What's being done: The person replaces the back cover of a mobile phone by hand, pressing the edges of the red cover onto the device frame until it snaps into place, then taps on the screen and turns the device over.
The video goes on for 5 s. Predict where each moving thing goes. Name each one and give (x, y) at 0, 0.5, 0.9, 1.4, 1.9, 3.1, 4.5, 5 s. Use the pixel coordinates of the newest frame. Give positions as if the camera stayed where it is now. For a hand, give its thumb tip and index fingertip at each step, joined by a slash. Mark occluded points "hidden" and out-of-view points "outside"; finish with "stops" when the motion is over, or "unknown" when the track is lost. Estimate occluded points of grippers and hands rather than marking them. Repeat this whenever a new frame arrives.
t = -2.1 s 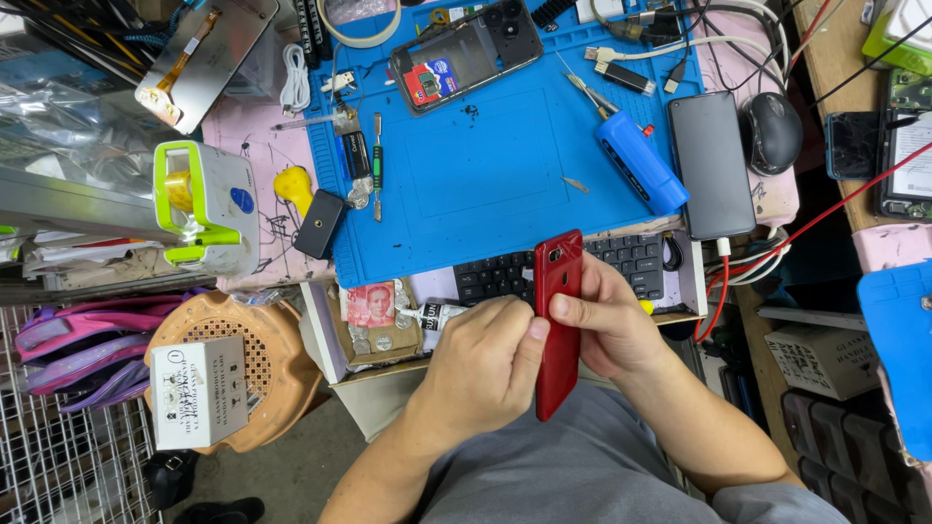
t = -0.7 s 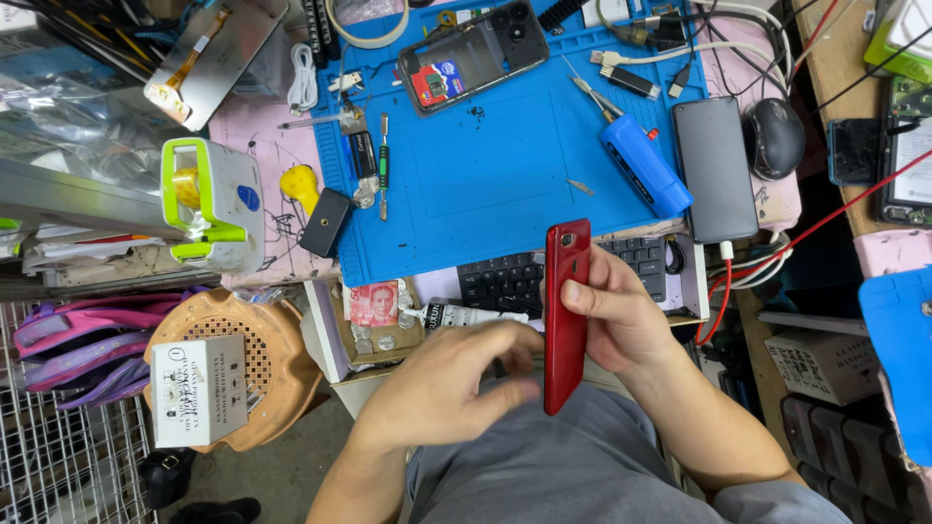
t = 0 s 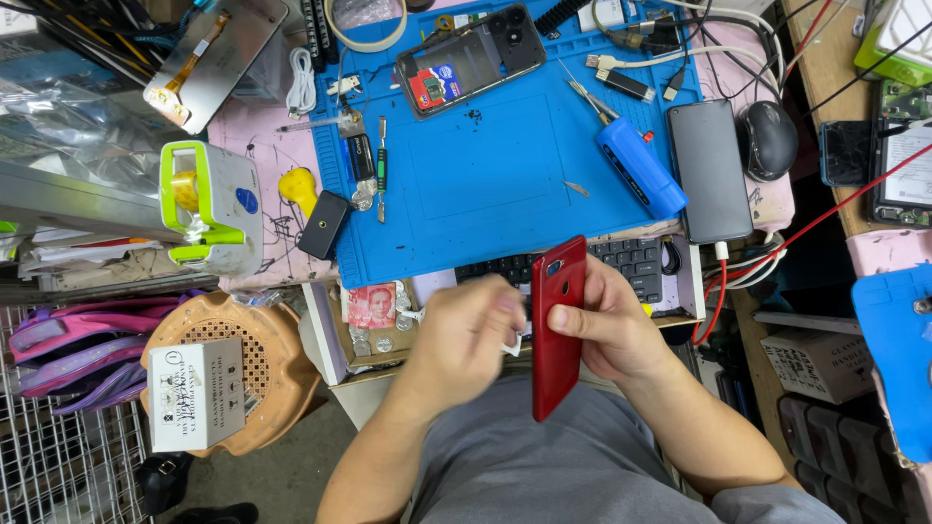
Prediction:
red Oppo phone: (558, 327) (559, 320) (550, 320) (531, 335) (527, 328) (527, 325) (513, 314) (544, 236)
left hand: (515, 291)/(517, 318) (520, 303)/(530, 264) (517, 307)/(527, 290) (520, 282)/(491, 304) (520, 301)/(521, 290) (517, 276)/(512, 284) (461, 202)/(469, 206) (511, 277)/(480, 299)
right hand: (553, 311)/(545, 265) (539, 329)/(549, 280) (521, 343)/(541, 306) (511, 346)/(533, 321) (520, 346)/(531, 318) (519, 331)/(519, 309) (516, 328)/(524, 304) (586, 206)/(565, 205)

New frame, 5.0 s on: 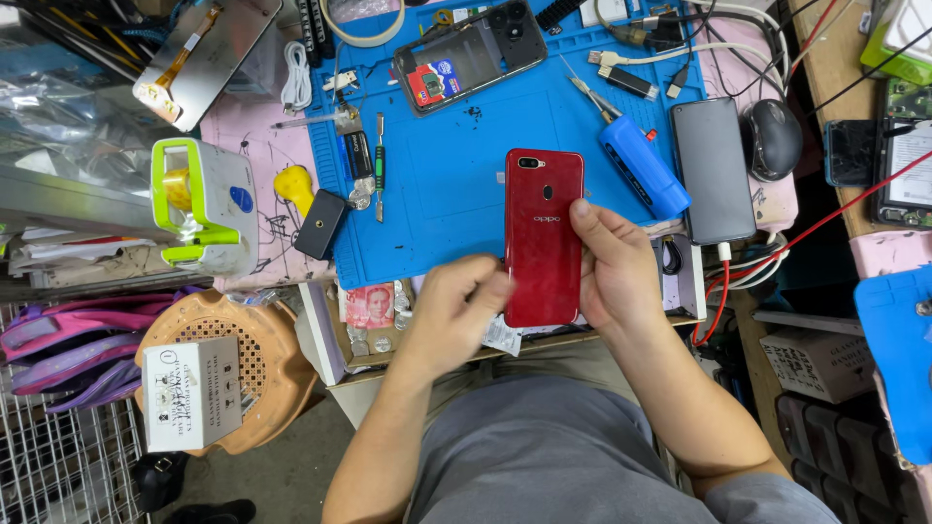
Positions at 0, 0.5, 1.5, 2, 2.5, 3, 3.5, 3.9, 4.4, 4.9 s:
red Oppo phone: (543, 237) (511, 219) (509, 260) (523, 283) (522, 283) (536, 279) (512, 298) (504, 259) (512, 159) (505, 154)
left hand: (510, 279)/(479, 300) (463, 234)/(475, 275) (500, 279)/(474, 295) (461, 265)/(465, 276) (521, 282)/(485, 310) (440, 248)/(436, 265) (502, 257)/(500, 245) (454, 202)/(443, 160) (502, 286)/(505, 252) (496, 266)/(510, 237)
right hand: (585, 207)/(564, 206) (526, 268)/(508, 237) (523, 305)/(489, 260) (535, 274)/(507, 271) (525, 285)/(506, 265) (541, 272)/(507, 255) (533, 283)/(475, 274) (548, 225)/(475, 233) (559, 129)/(478, 129) (552, 132)/(479, 124)

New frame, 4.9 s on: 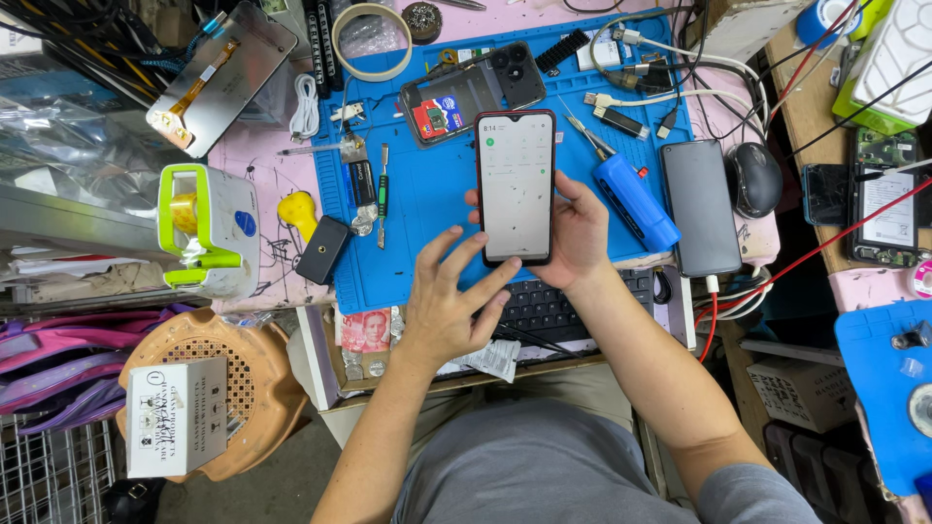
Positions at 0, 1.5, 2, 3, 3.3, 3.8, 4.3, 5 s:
red Oppo phone: (517, 188) (520, 201) (513, 214) (512, 206) (474, 188) (388, 169) (501, 210) (526, 200)
left hand: (504, 293)/(520, 266) (492, 293)/(482, 249) (482, 289)/(466, 249) (486, 258)/(475, 267) (448, 231)/(469, 250) (388, 234)/(407, 252) (515, 295)/(505, 267) (172, 275)/(172, 280)
right hand: (562, 170)/(492, 160) (564, 182)/(493, 169) (561, 210)/(485, 194) (513, 211)/(498, 195) (513, 208)/(489, 176) (560, 241)/(562, 194) (520, 231)/(501, 214) (540, 218)/(521, 195)

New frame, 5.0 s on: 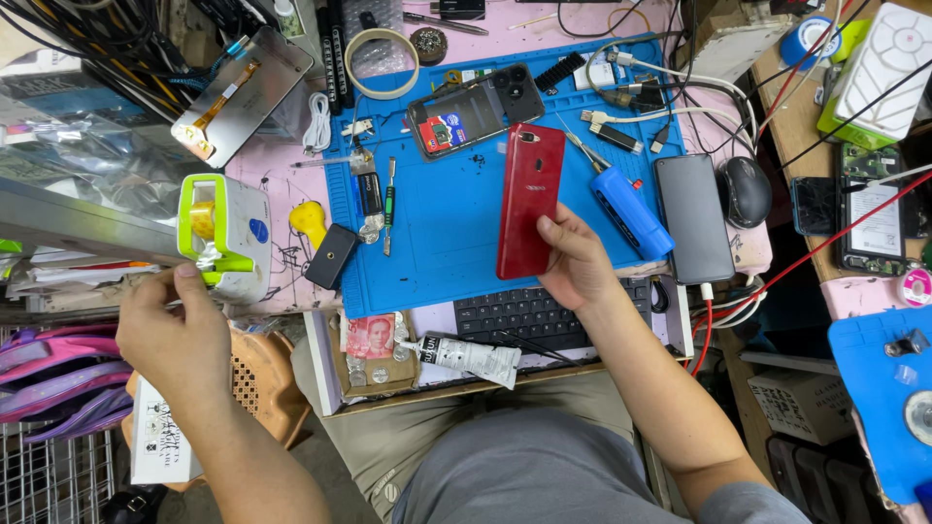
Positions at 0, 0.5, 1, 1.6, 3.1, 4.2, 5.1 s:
red Oppo phone: (530, 202) (547, 220) (555, 198) (536, 188) (521, 236) (541, 220) (521, 229)
piece of clear tape: hidden hidden (200, 282) (208, 311) (495, 308) (504, 289) hidden
left hand: (186, 274)/(186, 279) (202, 267)/(192, 271) (196, 288)/(194, 292) (204, 311)/(203, 309) (504, 321)/(483, 302) (505, 306)/(492, 306) (439, 277)/(443, 270)
right hand: (544, 220)/(524, 198) (550, 247)/(540, 228) (561, 218)/(546, 210) (546, 219)/(535, 207) (512, 272)/(518, 236) (532, 243)/(533, 226) (544, 246)/(523, 237)

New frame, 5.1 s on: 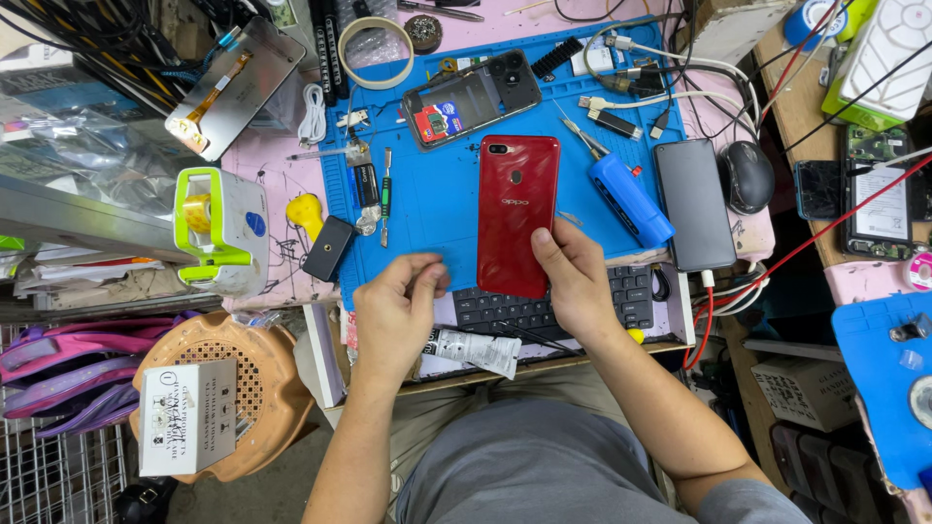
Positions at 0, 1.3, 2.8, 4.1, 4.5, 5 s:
red Oppo phone: (517, 215) (492, 282) (511, 283) (501, 257) (508, 264) (508, 278)
left hand: (436, 265)/(440, 257) (505, 284)/(485, 257) (510, 240)/(488, 204) (410, 219)/(440, 233) (501, 276)/(475, 303) (511, 271)/(481, 298)
right hand: (541, 232)/(520, 223) (517, 294)/(514, 275) (519, 299)/(521, 271) (541, 259)/(526, 244) (522, 260)/(503, 248) (516, 277)/(498, 261)

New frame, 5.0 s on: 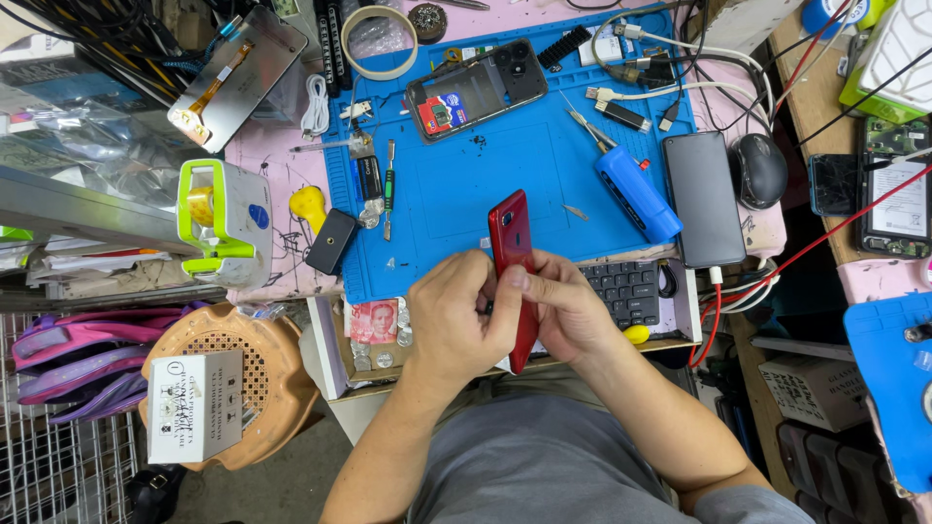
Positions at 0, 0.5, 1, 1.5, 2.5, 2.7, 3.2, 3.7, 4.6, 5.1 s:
red Oppo phone: (514, 277) (521, 273) (520, 265) (560, 217) (558, 221) (552, 228) (527, 243) (520, 249) (522, 277) (522, 253)
piece of clear tape: hidden hidden hidden hidden hidden (256, 292) (501, 274) (501, 275) (515, 306) hidden
left hand: (517, 270)/(486, 298) (491, 262)/(480, 290) (517, 282)/(496, 309) (202, 232)/(191, 251) (177, 298)/(172, 298) (248, 292)/(251, 284) (492, 282)/(485, 237) (488, 278)/(472, 239) (505, 303)/(470, 265) (499, 278)/(476, 251)
right hand: (522, 275)/(505, 259) (532, 263)/(516, 254) (531, 265)/(518, 255) (566, 221)/(557, 216) (563, 229)/(557, 221) (551, 237)/(548, 219) (520, 256)/(519, 230) (515, 270)/(517, 233) (532, 287)/(516, 263) (523, 267)/(508, 240)

